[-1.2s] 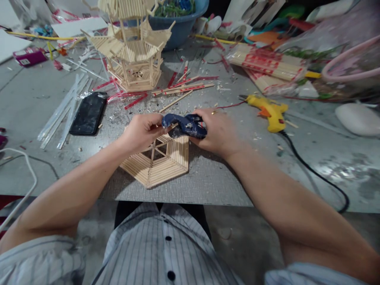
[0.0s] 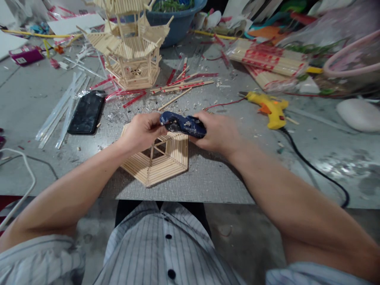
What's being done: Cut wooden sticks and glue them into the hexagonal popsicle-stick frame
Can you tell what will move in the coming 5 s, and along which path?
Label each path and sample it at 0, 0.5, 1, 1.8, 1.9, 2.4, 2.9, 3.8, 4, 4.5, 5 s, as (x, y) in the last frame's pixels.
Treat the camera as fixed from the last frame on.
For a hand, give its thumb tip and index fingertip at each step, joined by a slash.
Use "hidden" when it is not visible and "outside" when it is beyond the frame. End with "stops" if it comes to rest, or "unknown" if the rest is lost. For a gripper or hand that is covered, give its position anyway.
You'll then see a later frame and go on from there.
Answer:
blue cutting pliers: (188, 124) (187, 124) (195, 111) (188, 123) (188, 123) (189, 124) (188, 125) (195, 117) stops
short wooden stick piece: hidden hidden (168, 122) (170, 124) (170, 124) (169, 126) (167, 136) (163, 153) stops
left hand: (164, 128)/(163, 132) (162, 129)/(163, 132) (166, 124)/(166, 129) (168, 127)/(163, 132) (169, 127)/(163, 132) (169, 128)/(165, 132) (166, 129)/(163, 133) (160, 155)/(157, 157) stops
right hand: (187, 136)/(188, 123) (186, 135)/(189, 124) (192, 126)/(196, 105) (187, 133)/(185, 115) (187, 133)/(185, 116) (187, 134)/(186, 118) (186, 135)/(188, 120) (192, 131)/(193, 111) stops

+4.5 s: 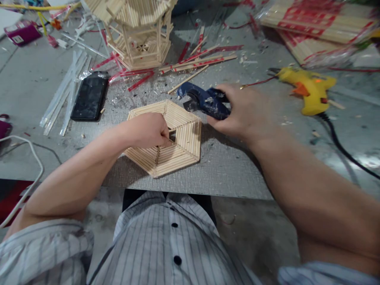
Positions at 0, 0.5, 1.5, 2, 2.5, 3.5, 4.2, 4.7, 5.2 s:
blue cutting pliers: (210, 101) (209, 103) (209, 101) (203, 108) (201, 112) stops
short wooden stick piece: (172, 142) (172, 141) (176, 135) (180, 111) hidden hidden (182, 115) (182, 116) hidden
left hand: (168, 144)/(165, 147) (169, 144)/(161, 147) (171, 139)/(167, 143) (175, 116)/(167, 121) (171, 116)/(168, 122) (174, 117)/(170, 122) (190, 113)/(177, 124) (192, 115)/(176, 125) (188, 122)/(177, 124)
right hand: (204, 118)/(209, 95) (204, 118)/(208, 95) (202, 117)/(206, 93) (203, 119)/(200, 99) (201, 120)/(199, 104) (201, 123)/(201, 111) (201, 123)/(197, 106) (200, 124)/(196, 108) (201, 124)/(197, 109)

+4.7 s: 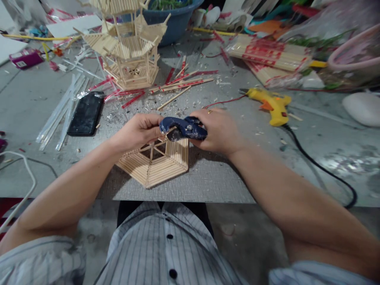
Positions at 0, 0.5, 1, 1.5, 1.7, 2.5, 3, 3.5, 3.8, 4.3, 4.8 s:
blue cutting pliers: (188, 127) (187, 128) (187, 127) (186, 126) (185, 126) (197, 109) (197, 112) (194, 111) stops
hexagonal wooden stick frame: (153, 151) (153, 151) (153, 151) (153, 151) (153, 151) (153, 151) (153, 151) (153, 151) (155, 153) (154, 160) (160, 138)
left hand: (176, 131)/(165, 139) (174, 136)/(166, 138) (165, 132)/(162, 137) (166, 131)/(159, 137) (166, 132)/(159, 138) (168, 132)/(167, 135) (140, 117)/(141, 118) (139, 116)/(138, 115) (141, 116)/(138, 116) (140, 114)/(138, 113) (82, 65)/(86, 74)
right hand: (188, 137)/(184, 123) (189, 137)/(185, 124) (189, 137)/(186, 125) (188, 137)/(187, 124) (188, 137)/(186, 125) (192, 123)/(196, 106) (186, 125)/(200, 102) (177, 133)/(179, 127) (170, 143)/(177, 129) (171, 145)/(176, 133) unknown

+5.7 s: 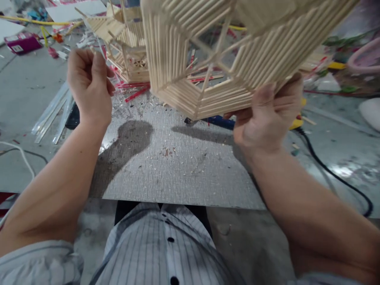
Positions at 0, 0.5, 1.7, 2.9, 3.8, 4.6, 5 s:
blue cutting pliers: (211, 120) (211, 120) (211, 120) hidden (248, 71) (194, 109) (194, 109)
hexagonal wooden stick frame: (217, 51) (219, 44) (160, 151) (161, 155) stops
short wooden stick piece: (95, 51) hidden (164, 155) (167, 158) stops
right hand: (264, 84)/(268, 85) (262, 83)/(264, 84) (179, 146)/(188, 141) unknown

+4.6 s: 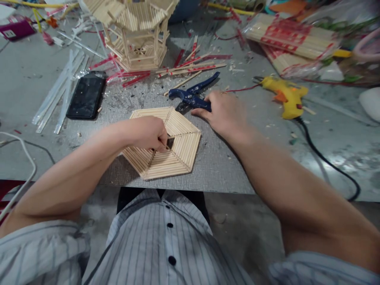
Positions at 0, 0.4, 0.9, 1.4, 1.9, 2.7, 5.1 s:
yellow hot glue gun: (286, 93) (286, 93) (286, 93) (286, 86) (336, 10) (218, 80) (320, 17)
short wooden stick piece: (167, 147) (167, 147) (166, 146) (171, 134) (166, 92) (190, 113) (163, 89)
left hand: (162, 151)/(161, 153) (162, 151)/(162, 153) (162, 149)/(160, 151) (166, 138)/(162, 142) (170, 97)/(162, 103) (188, 117)/(187, 121) (166, 93)/(162, 100)
right hand: (189, 109)/(200, 103) (190, 108)/(199, 106) (241, 79)/(241, 85) (274, 101)/(300, 92) (305, 46)/(286, 58) (223, 89)/(208, 114) (257, 68)/(257, 64)

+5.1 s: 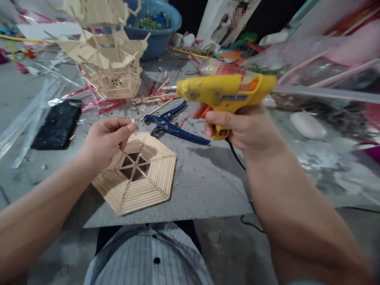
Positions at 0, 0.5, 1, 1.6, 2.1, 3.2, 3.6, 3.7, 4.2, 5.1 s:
yellow hot glue gun: (226, 93) (207, 115) (196, 130) (180, 152) (179, 151) (178, 151) (183, 145) (186, 140) (188, 132) (190, 132)
short wooden stick piece: (134, 123) (131, 126) (132, 127) (134, 129) (134, 129) (135, 129) (136, 129) (138, 129) (144, 135) (144, 136)
left hand: (138, 126)/(134, 132) (131, 123)/(127, 131) (133, 125)/(128, 135) (134, 126)/(128, 135) (135, 128)/(129, 135) (136, 128)/(130, 136) (138, 129)/(129, 137) (139, 131)/(132, 138) (143, 140)/(141, 144) (143, 139)/(142, 144)

